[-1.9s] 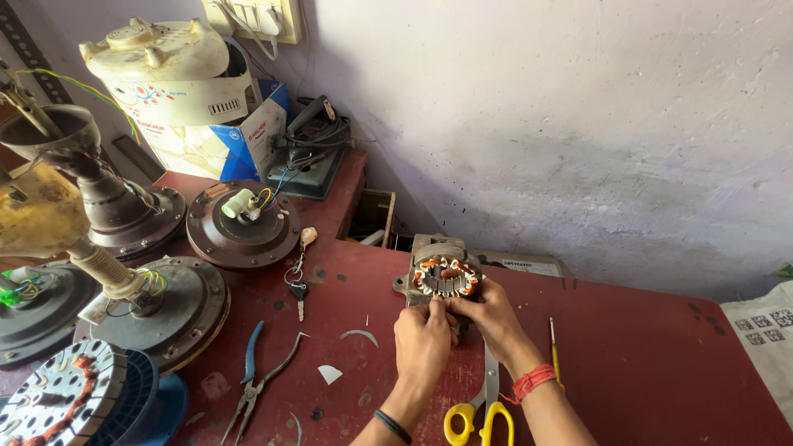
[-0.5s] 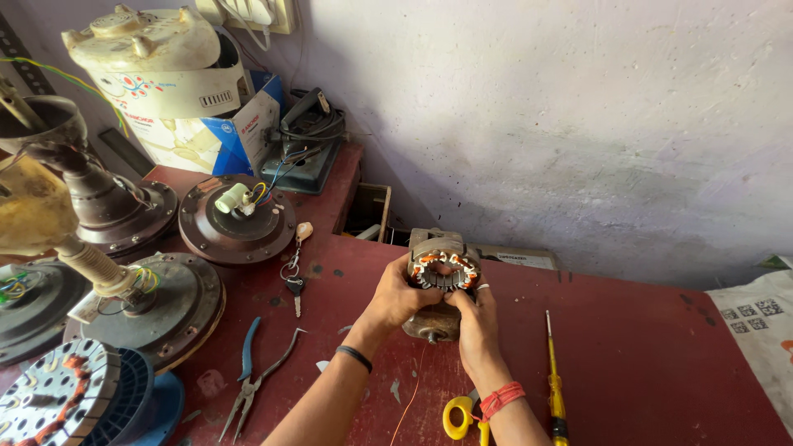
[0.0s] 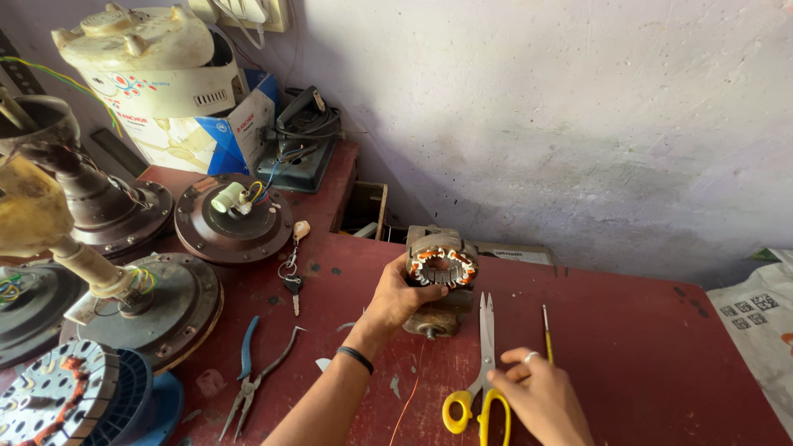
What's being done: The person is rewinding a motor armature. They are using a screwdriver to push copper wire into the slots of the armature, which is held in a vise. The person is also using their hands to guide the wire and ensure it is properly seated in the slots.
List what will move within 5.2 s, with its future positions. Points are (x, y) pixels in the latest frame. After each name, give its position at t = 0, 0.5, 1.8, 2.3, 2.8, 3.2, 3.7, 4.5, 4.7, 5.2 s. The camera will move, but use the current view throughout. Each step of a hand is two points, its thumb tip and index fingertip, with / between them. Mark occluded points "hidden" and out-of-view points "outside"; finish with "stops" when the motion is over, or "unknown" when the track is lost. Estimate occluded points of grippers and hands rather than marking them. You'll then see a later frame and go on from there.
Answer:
yellow-handled screwdriver: (549, 349) (551, 372) (467, 357) (457, 360) (454, 314) (456, 330) (474, 369) (366, 255) (360, 244) (354, 247)
right hand: (496, 374)/(506, 365) (541, 375)/(558, 353) (456, 337)/(459, 309) (455, 329)/(460, 305) (462, 334)/(468, 308) (454, 334)/(462, 302) (472, 333)/(473, 295) (477, 306)/(457, 297) (472, 300)/(453, 288) (479, 313)/(468, 288)

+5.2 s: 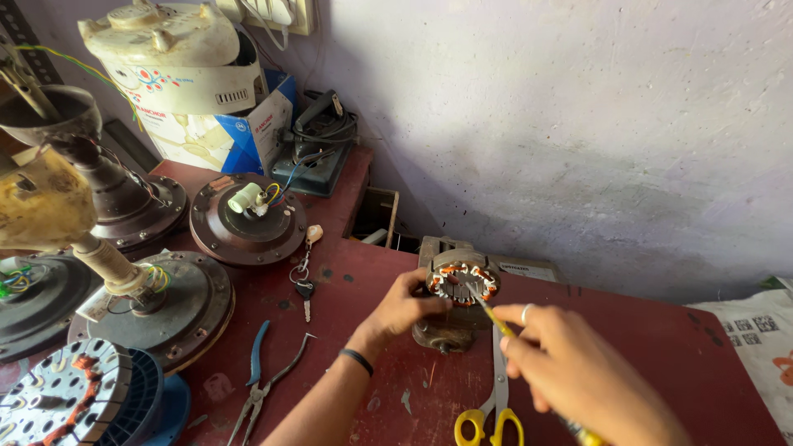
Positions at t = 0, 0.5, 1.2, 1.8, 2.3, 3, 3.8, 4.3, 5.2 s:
yellow-handled screwdriver: (515, 343) (481, 366) (456, 335) (464, 359) (480, 357) (493, 369) (484, 347) (484, 345) (492, 374)
left hand: (449, 306)/(453, 285) (445, 312)/(450, 286) (463, 316)/(451, 289) (456, 313)/(459, 290) (460, 310)/(452, 286) (460, 312)/(458, 288) (464, 312)/(458, 287) stops
right hand: (503, 343)/(490, 315) (472, 365)/(470, 335) (449, 357)/(460, 320) (462, 364)/(463, 325) (481, 363)/(478, 334) (491, 377)/(487, 346) (482, 357)/(482, 329) (484, 352)/(481, 312) (487, 377)/(484, 341)

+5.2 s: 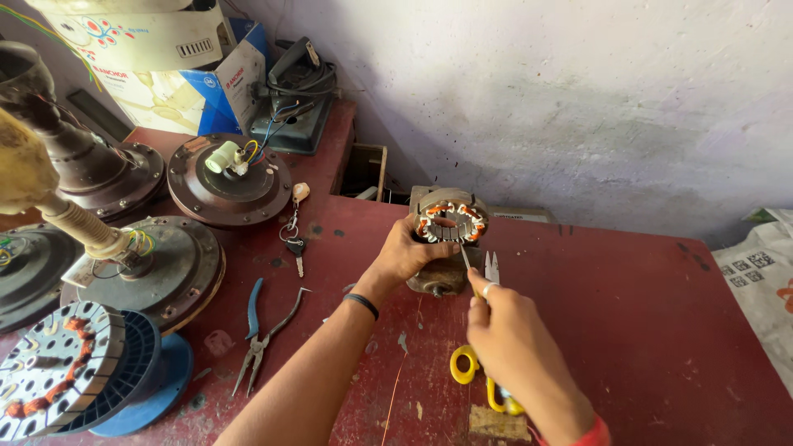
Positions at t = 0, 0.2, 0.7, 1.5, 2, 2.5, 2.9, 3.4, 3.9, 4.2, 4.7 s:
yellow-handled screwdriver: (480, 304) (536, 341) (555, 325) (534, 307) (493, 273) stops
round slotted motor stator with copper coils: (451, 221) (449, 219) (449, 218) (451, 203) (450, 210) (447, 214) (444, 224) stops
thin copper wire: (399, 372) (399, 372) (399, 372) (399, 372) (399, 372) (452, 299) (442, 283) (436, 279) (431, 278) (434, 292) (438, 291)
left hand: (456, 251)/(452, 228) (456, 249)/(452, 225) (455, 250)/(452, 222) (438, 220)/(446, 207) (439, 235)/(447, 217) (439, 244)/(445, 224) (442, 257)/(445, 231) (443, 255)/(442, 230) (444, 243)/(443, 216) (438, 239)/(440, 218) (411, 253)/(439, 223)
right hand: (475, 306)/(471, 274) (520, 321)/(516, 290) (549, 312)/(565, 300) (547, 288)/(551, 285) (452, 278)/(436, 255) (466, 297)/(468, 292) (460, 263)/(447, 235) (452, 261)/(443, 225) (445, 291)/(451, 277) (435, 278)/(451, 281) (437, 248)/(443, 240)

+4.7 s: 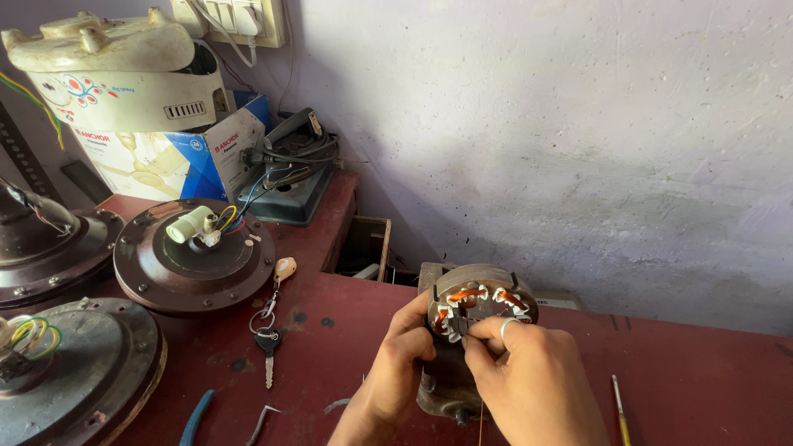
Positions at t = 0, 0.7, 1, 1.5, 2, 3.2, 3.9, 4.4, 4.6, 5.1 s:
thin copper wire: (481, 421) (495, 432) (486, 425) (472, 367) (471, 385) (475, 398) (464, 402) stops
left hand: (430, 347)/(468, 303) (442, 342)/(470, 314) (444, 340)/(463, 303) (483, 350)/(470, 318) (482, 352)/(469, 318) (484, 354)/(472, 318) (481, 346)/(472, 314) (483, 350)/(479, 299) stops
right hand: (467, 339)/(474, 327) (488, 389)/(495, 374) (476, 385)/(480, 371) (480, 413)/(480, 411) (487, 416)/(489, 414) (507, 445)/outside (500, 343)/(493, 296) (504, 344)/(504, 300) (502, 346)/(501, 293) (505, 348)/(493, 293)

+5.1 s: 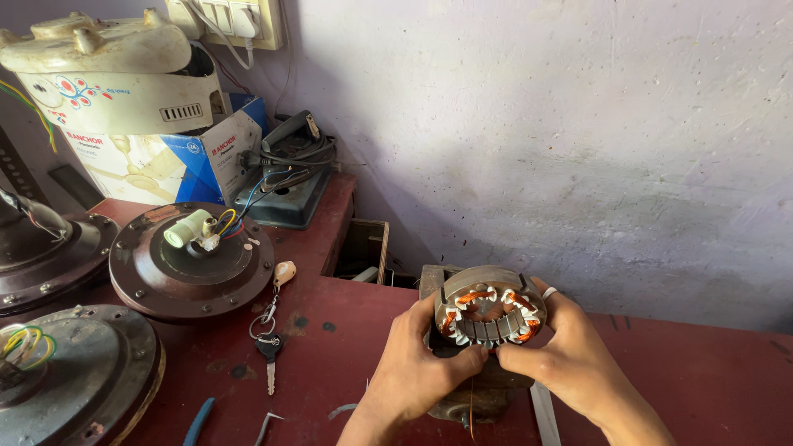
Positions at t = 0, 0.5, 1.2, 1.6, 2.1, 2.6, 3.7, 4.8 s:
thin copper wire: (471, 408) (471, 408) (471, 408) (471, 385) (461, 439) hidden (479, 438) (479, 438)
left hand: (483, 352)/(481, 305) (481, 350)/(474, 305) (484, 351)/(477, 303) (483, 352)/(478, 317) (483, 351)/(477, 311) (476, 348)/(479, 311) (488, 355)/(480, 306) (499, 358)/(485, 302)
right hand: (507, 350)/(494, 295) (501, 352)/(502, 313) (542, 386)/(545, 339) (473, 445)/(469, 431) outside unknown

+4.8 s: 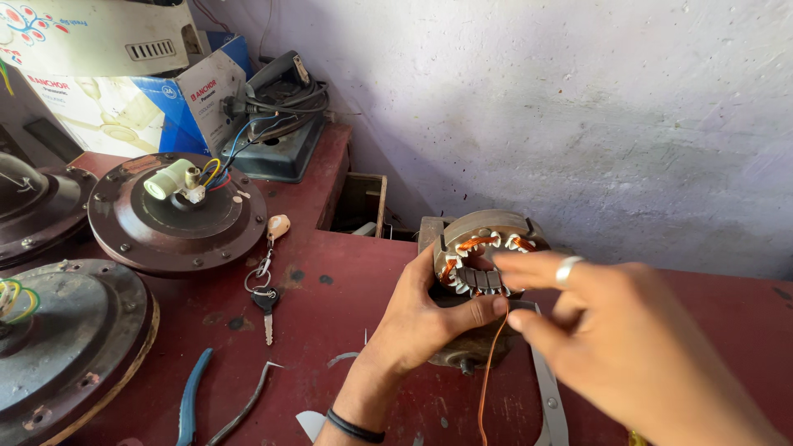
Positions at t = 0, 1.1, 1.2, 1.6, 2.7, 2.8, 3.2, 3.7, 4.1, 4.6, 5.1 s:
thin copper wire: (486, 377) (485, 402) (484, 411) (466, 394) (471, 395) (471, 397) (472, 399) (467, 404) stops
left hand: (503, 306)/(489, 251) (509, 339)/(458, 372) (519, 364)/(473, 386) (477, 336)/(448, 368) (487, 286)/(484, 347) (484, 287)/(484, 346) (488, 299)/(480, 354) (493, 294)/(467, 322) (487, 300)/(463, 336) (491, 296)/(462, 328) (489, 297)/(461, 328)
right hand: (525, 324)/(516, 276) (491, 294)/(511, 293) (491, 291)/(509, 288) (496, 296)/(507, 294) (499, 304)/(485, 262) (497, 304)/(483, 263) (497, 306)/(480, 266) (500, 315)/(478, 262) (502, 312)/(481, 266) (515, 296)/(500, 257) (510, 301)/(497, 260)

